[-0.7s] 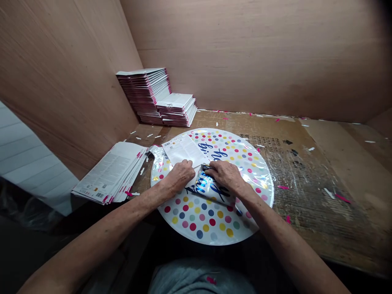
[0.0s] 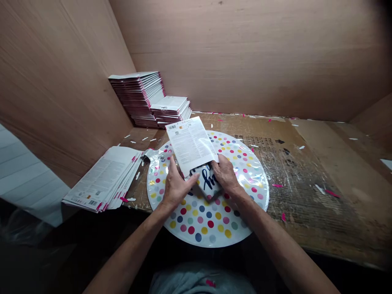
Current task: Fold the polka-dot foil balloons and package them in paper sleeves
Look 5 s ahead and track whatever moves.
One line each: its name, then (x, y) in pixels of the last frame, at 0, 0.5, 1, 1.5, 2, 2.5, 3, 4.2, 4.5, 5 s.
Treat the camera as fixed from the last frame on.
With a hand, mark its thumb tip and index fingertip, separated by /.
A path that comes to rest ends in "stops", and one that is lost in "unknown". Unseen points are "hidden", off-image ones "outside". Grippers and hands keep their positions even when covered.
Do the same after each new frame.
folded polka-dot foil balloon: (206, 180) (203, 187) hidden hidden hidden hidden hidden hidden hidden hidden
white printed paper sleeve: (191, 145) (187, 148) (200, 168) (235, 194) (240, 197) stops
right hand: (212, 158)/(211, 162) (215, 201)/(201, 187) (199, 195)/(199, 180) (241, 211)/(236, 208) (236, 211)/(240, 211) (245, 218)/(243, 214) (243, 218)/(243, 217) (235, 212)/(241, 214) (282, 261)/(293, 272) (241, 213)/(243, 213)

